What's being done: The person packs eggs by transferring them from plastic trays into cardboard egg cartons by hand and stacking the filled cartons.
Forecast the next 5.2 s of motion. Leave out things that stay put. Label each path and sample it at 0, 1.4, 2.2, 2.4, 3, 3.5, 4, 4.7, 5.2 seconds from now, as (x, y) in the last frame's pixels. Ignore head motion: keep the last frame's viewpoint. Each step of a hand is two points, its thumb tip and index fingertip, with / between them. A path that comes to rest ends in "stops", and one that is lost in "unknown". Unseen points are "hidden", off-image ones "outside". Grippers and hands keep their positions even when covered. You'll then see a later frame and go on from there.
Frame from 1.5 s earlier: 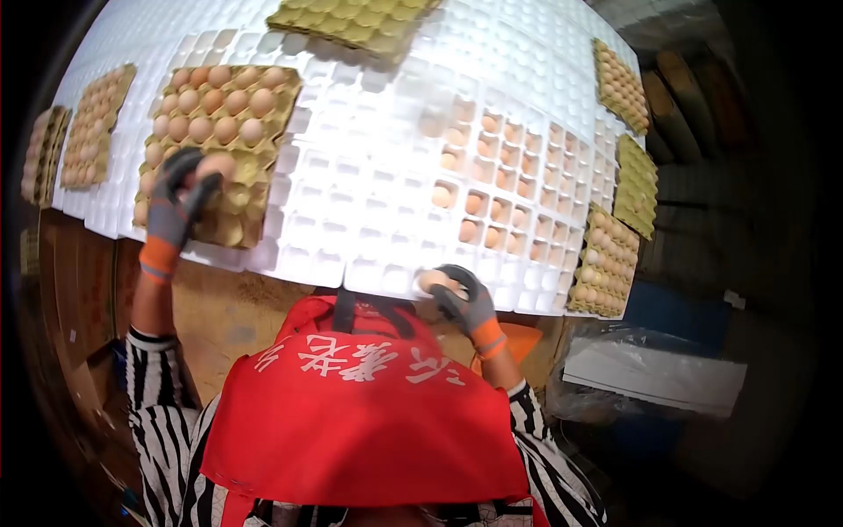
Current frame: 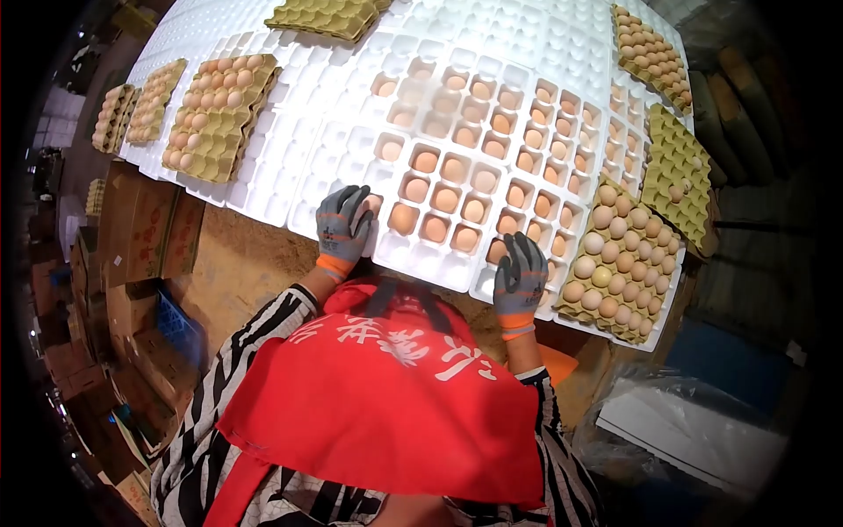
handful of brown eggs: hidden (175, 161) (159, 103) (204, 87) (229, 113) (413, 257) (366, 234) (356, 229) hidden
handful of brown eggs: hidden (228, 98) (212, 79) (218, 79) (404, 259) (468, 276) (526, 283) hidden hidden
left hand: (368, 216)/(367, 190) (177, 167)/(177, 151) (161, 87)/(178, 76) (205, 89)/(211, 73) (226, 123)/(230, 102) (404, 272)/(418, 250) (372, 247)/(391, 213) (350, 242)/(355, 228) (169, 178)/(166, 152)
right hand: (507, 260)/(507, 238) (224, 100)/(231, 86) (211, 87)/(217, 69) (214, 92)/(220, 72) (390, 262)/(413, 252) (454, 281)/(481, 267) (523, 287)/(532, 268) (435, 257)/(440, 239) (292, 188)/(292, 167)

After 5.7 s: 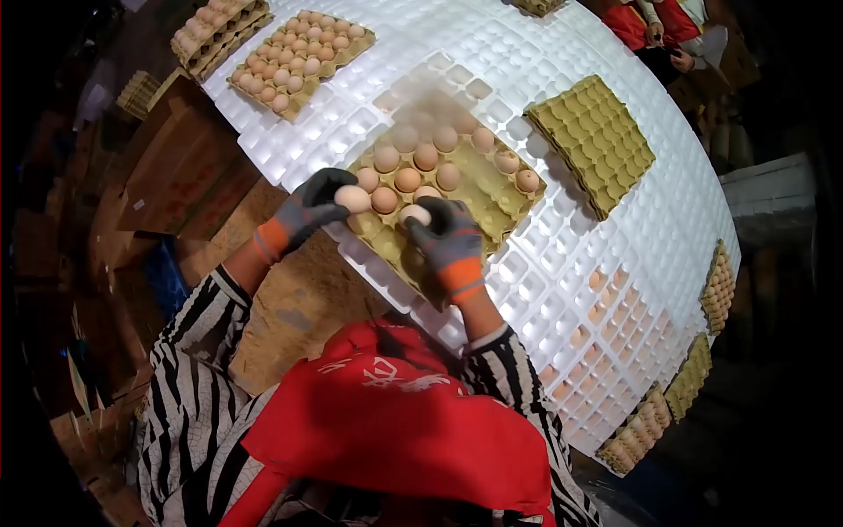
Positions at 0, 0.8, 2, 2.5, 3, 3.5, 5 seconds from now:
handful of brown eggs: (350, 199) (394, 170) (512, 360) (537, 343) hidden hidden hidden
handful of brown eggs: (416, 216) (453, 172) (542, 394) hidden hidden hidden hidden
handful of brown eggs: hidden hidden hidden hidden (389, 160) (358, 129) (547, 283)
handful of brown eggs: hidden hidden hidden hidden hidden (480, 152) (580, 335)
left hand: (347, 211)/(354, 188) (389, 183)/(415, 169) (510, 363)/(526, 348) (542, 341)/(558, 325) (376, 177)/(369, 144) (349, 120)/(359, 115) (546, 294)/(562, 270)
right hand: (417, 218)/(424, 203) (450, 172)/(468, 157) (540, 384)/(551, 367) (567, 366)/(576, 351) (477, 214)/(485, 184) (472, 132)/(475, 122) (572, 342)/(590, 328)

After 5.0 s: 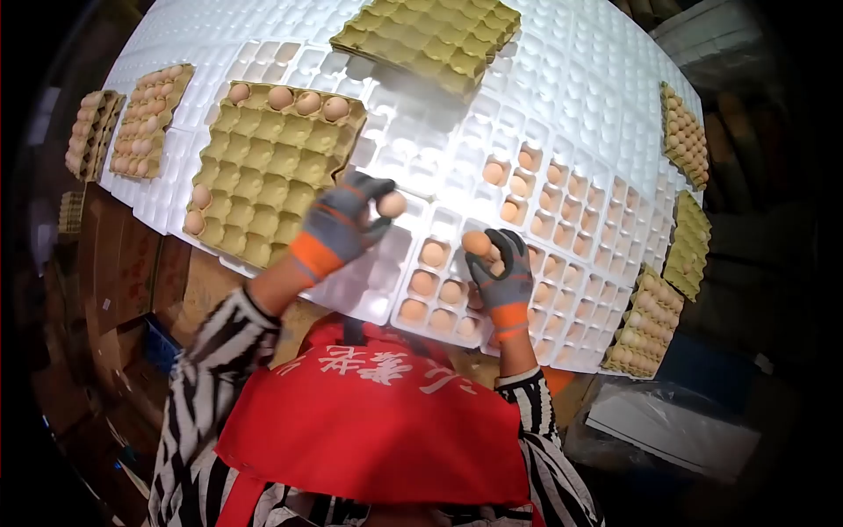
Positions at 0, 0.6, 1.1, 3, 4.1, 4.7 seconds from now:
handful of brown eggs: (390, 204) (401, 229) stops
handful of brown eggs: (198, 209) (198, 209) (198, 209) (178, 245) (156, 186) (236, 91)
handful of brown eggs: (323, 105) (323, 105) (323, 105) (323, 105) (336, 110) (433, 208)
left hand: (385, 218)/(390, 182) (402, 247)/(408, 223) (317, 232)/(309, 199) (191, 250)/(187, 239) (149, 180)/(163, 153) (225, 91)/(232, 84)
right hand: (472, 258)/(491, 233) (463, 271)/(463, 250) (417, 210)/(417, 181) (666, 244)/(674, 236) (320, 123)/(331, 93) (413, 211)/(431, 175)

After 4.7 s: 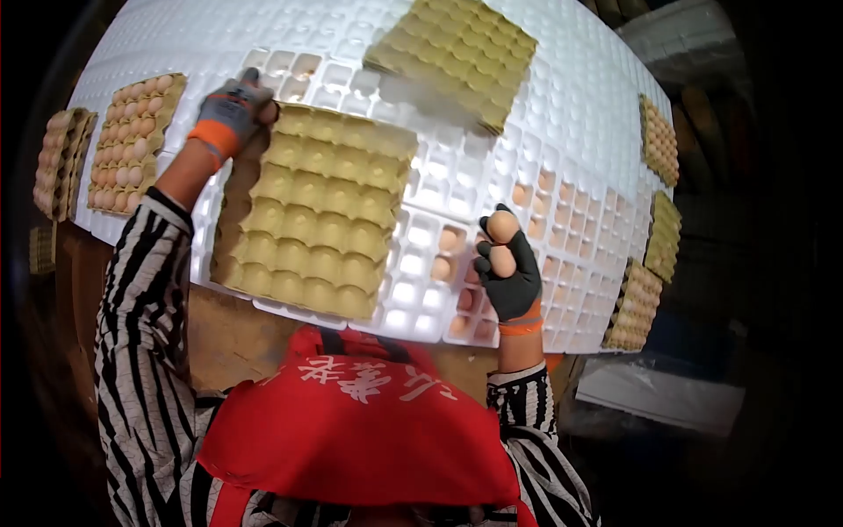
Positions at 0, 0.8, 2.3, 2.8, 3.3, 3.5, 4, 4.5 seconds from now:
olive cardboard egg tray: (316, 208) (316, 208) (311, 194) (480, 16) (468, 51) (468, 44) (383, 18) (383, 18)
olive cardboard egg tray: hidden hidden hidden (319, 202) (319, 202) (319, 202) (315, 204) (332, 218)
handful of brown eggs: (266, 112) (441, 336) hidden hidden hidden hidden hidden hidden
handful of brown eggs: (502, 242) (487, 322) hidden hidden hidden hidden hidden hidden
left hand: (253, 112)/(259, 104) (434, 347)/(446, 326) (231, 242)/(206, 235) (241, 223)/(226, 190) (211, 238)/(191, 215) (204, 233)/(186, 215) (220, 201)/(221, 189) (233, 206)/(239, 194)
right hand: (493, 249)/(501, 215) (489, 332)/(492, 310) (365, 279)/(394, 229) (527, 110)/(571, 86) (499, 97)/(503, 95) (516, 88)/(510, 83) (437, 150)/(442, 136) (398, 264)/(404, 253)

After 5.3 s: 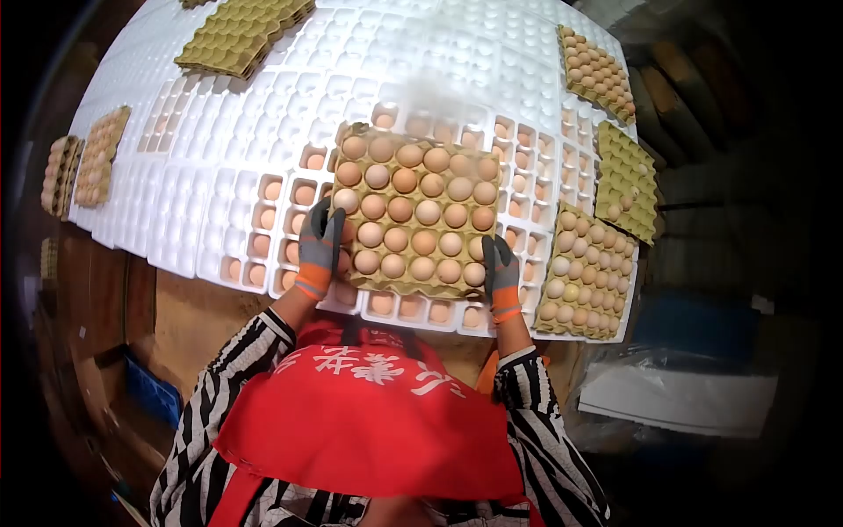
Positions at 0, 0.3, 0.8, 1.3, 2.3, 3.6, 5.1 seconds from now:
handful of brown eggs: hidden hidden (410, 272) (375, 256) (426, 248) (450, 181) (407, 72)
brown egg: (474, 274) (474, 274) (477, 278) (495, 297) (637, 228) hidden hidden
handful of brown eggs: hidden hidden hidden hidden hidden (540, 191) (506, 101)
left hand: (339, 216)/(335, 199) (352, 247)/(346, 219) (421, 283)/(436, 263) (390, 252)/(394, 236) (431, 258)/(439, 235) (456, 176)/(464, 168) (416, 77)/(414, 63)
right hand: (486, 243)/(484, 237) (511, 240)/(510, 226) (477, 292)/(472, 270) (485, 299)/(489, 276) (629, 220)/(636, 218) (541, 190)/(531, 172) (537, 114)/(537, 99)

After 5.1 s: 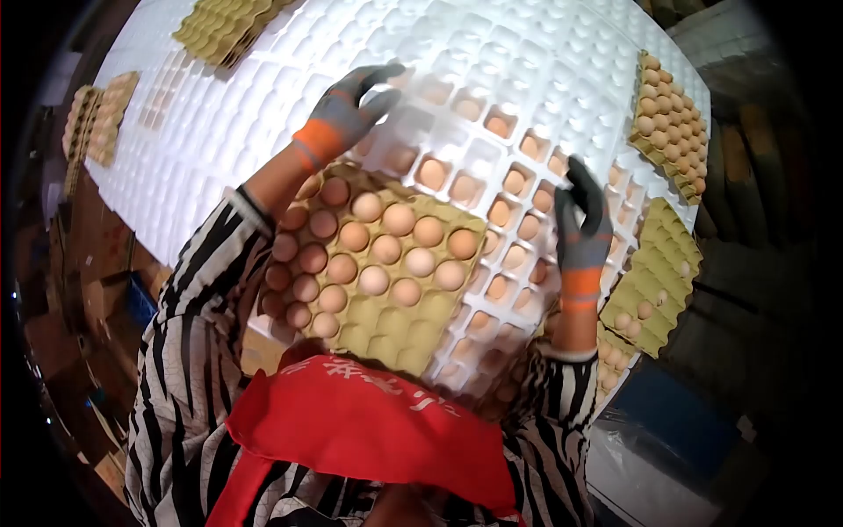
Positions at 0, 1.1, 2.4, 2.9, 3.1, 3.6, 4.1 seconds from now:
handful of brown eggs: hidden (414, 250) (497, 89) (481, 88) (481, 88) hidden hidden
handful of brown eggs: hidden (496, 302) (578, 152) (570, 140) (570, 140) hidden hidden
brown egg: hidden hidden hidden (388, 249) (388, 249) (388, 249) (443, 262)
handful of brown eggs: hidden hidden hidden hidden (358, 234) (347, 237) (328, 280)
left hand: (391, 102)/(398, 78) (415, 273)/(427, 261) (501, 87)/(505, 75) (439, 93)/(448, 71) (346, 189)/(354, 160) (342, 242)/(357, 231) (326, 284)/(333, 260)
right hand: (556, 192)/(566, 167) (457, 305)/(479, 270) (592, 127)/(591, 116) (594, 188)/(601, 165) (456, 265)/(460, 234) (399, 275)/(405, 245) (426, 249)/(422, 227)

